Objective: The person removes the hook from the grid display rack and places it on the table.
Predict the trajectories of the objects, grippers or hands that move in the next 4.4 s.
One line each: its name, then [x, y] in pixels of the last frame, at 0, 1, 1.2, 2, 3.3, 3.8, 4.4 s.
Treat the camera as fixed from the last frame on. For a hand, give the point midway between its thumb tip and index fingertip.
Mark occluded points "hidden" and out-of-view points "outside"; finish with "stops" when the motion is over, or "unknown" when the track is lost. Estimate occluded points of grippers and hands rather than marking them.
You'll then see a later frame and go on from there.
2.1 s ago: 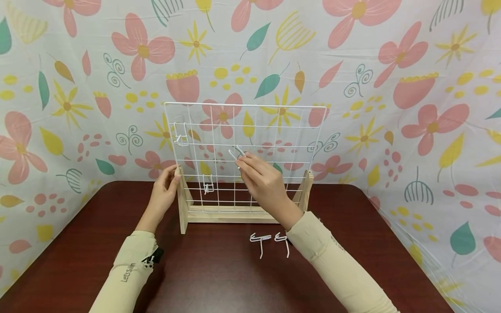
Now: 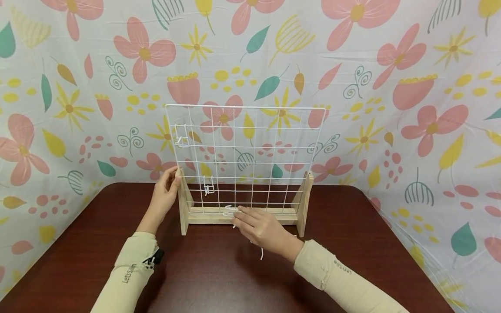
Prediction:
white metal hook: [232, 212] [233, 229] [232, 233] [228, 237] [228, 241] stops
right hand: [242, 222] [243, 240] [242, 242] [239, 247] [239, 254] [239, 254] [234, 251]

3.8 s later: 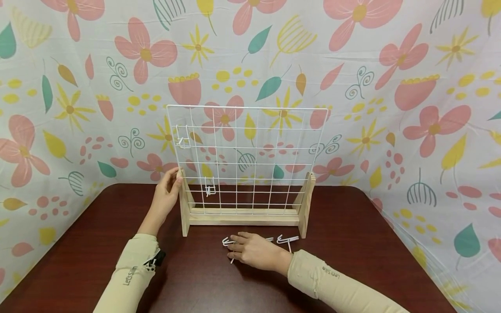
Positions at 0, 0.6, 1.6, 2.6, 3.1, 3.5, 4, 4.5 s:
right hand: [241, 256] [236, 253] [227, 214] [215, 195] stops

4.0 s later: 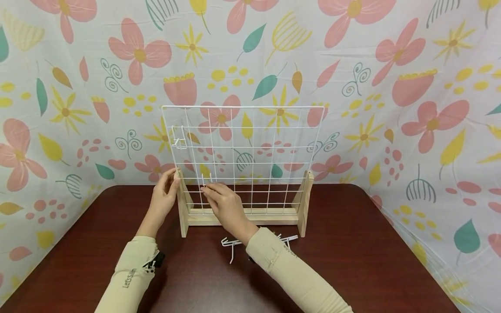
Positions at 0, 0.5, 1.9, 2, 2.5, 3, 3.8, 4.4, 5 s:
white metal hook: [207, 182] [207, 182] [222, 191] [224, 192] [232, 194] [238, 198] [261, 212] [272, 226] [275, 237]
right hand: [211, 192] [212, 193] [230, 202] [231, 203] [240, 204] [249, 210] [272, 227] [283, 238] [287, 251]

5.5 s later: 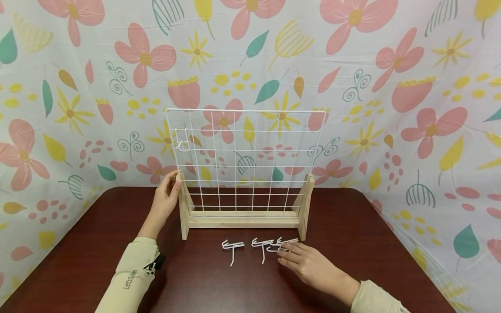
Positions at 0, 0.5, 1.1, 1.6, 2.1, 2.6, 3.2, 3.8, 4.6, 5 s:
white metal hook: [277, 248] [275, 254] [272, 257] [272, 257] [272, 260] stops
right hand: [290, 261] [290, 266] [287, 272] [283, 276] [283, 277] [283, 279] [277, 269] [265, 252] [241, 223] [227, 210]

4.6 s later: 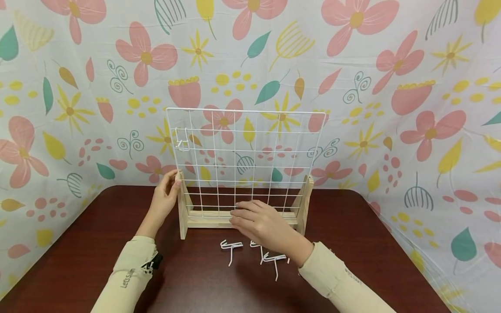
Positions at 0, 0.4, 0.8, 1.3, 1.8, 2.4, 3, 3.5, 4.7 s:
right hand: [240, 223] [226, 210] [217, 197] [213, 178] [207, 166] [198, 154] [186, 146] [185, 149] [185, 143]

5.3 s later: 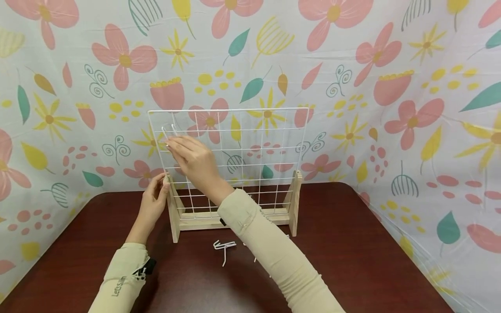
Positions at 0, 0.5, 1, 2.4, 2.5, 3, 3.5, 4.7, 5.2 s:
white metal hook: [170, 135] [184, 143] [195, 153] [221, 186] [222, 188] [228, 199] [231, 216] [236, 249] [235, 255]
right hand: [175, 146] [190, 152] [202, 162] [230, 197] [230, 199] [237, 211] [242, 230] [249, 262] [248, 265]

